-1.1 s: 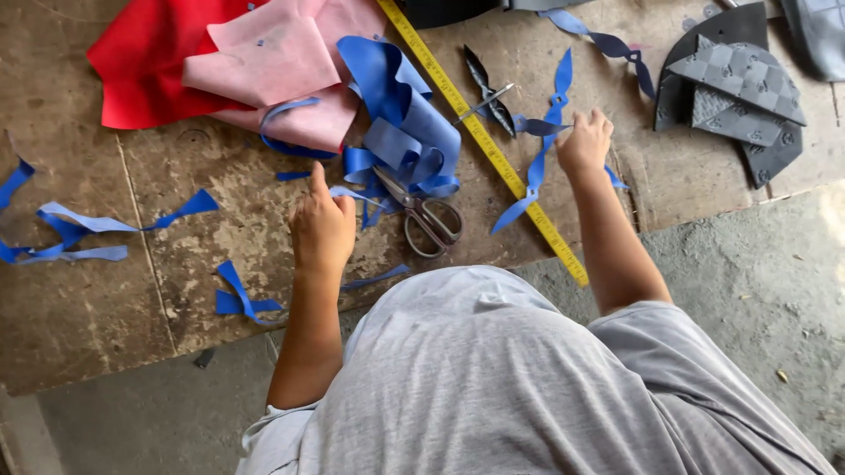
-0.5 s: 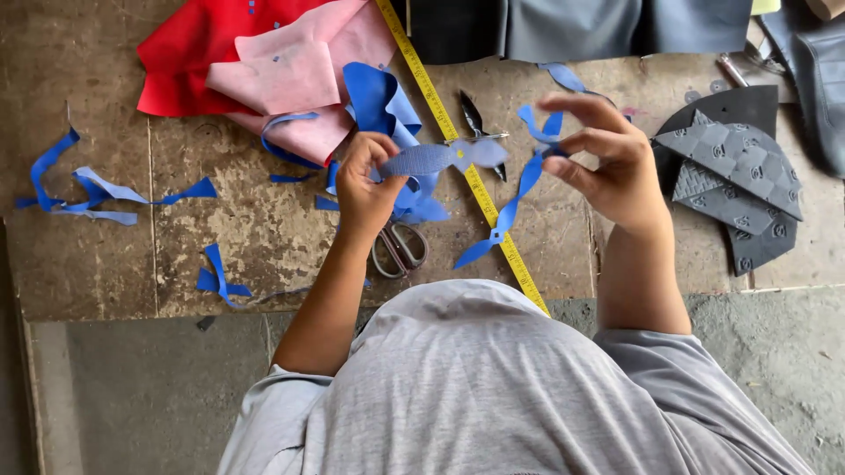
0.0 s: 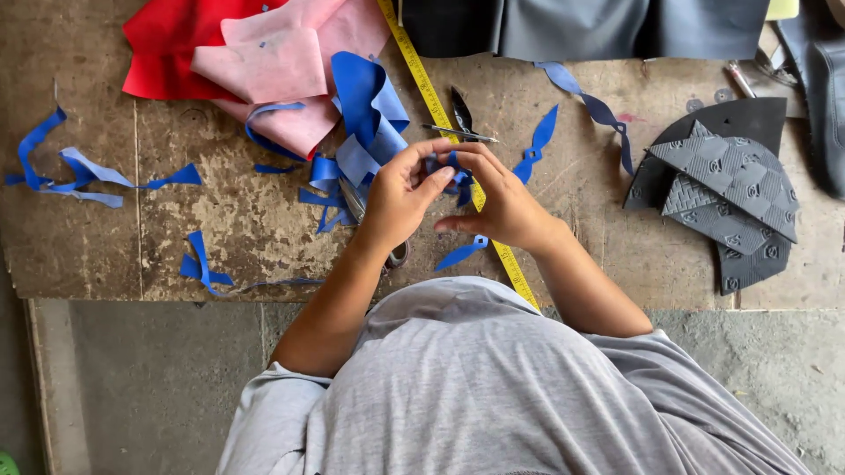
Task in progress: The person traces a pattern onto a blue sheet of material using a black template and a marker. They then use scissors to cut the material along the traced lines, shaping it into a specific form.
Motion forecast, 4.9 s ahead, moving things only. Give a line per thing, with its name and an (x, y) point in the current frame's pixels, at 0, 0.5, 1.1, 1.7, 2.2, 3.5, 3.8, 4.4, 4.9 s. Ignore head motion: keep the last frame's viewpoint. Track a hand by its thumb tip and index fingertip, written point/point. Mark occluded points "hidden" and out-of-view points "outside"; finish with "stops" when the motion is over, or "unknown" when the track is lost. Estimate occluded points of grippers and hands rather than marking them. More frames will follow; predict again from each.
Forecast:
blue sheet of material: (368, 116) (368, 116) (368, 116) (368, 116) (368, 116) (368, 116) (368, 116) (368, 116) (375, 137)
blue bow-shaped cutout: (442, 166) (435, 197) (439, 226) (400, 172) (438, 199) (439, 189) (445, 197) (797, 85) (732, 119)
blue bow-shaped cutout: (532, 153) (532, 153) (532, 153) (530, 167) (451, 179) hidden hidden hidden hidden
left hand: (451, 170)/(451, 139) (411, 182)/(401, 122) (434, 201)/(436, 199) (425, 175)/(423, 170) (446, 185)/(453, 184) (392, 156)/(441, 148) (426, 165)/(421, 157) (397, 174)/(371, 123) (370, 127)/(357, 92)
right hand: (434, 222)/(443, 158) (427, 206)/(438, 198) (459, 166)/(470, 162) (495, 210)/(492, 206) (447, 158)/(440, 147) (434, 166)/(447, 166) (430, 178)/(435, 178) (806, 40)/(808, 53) (539, 133)/(549, 104)

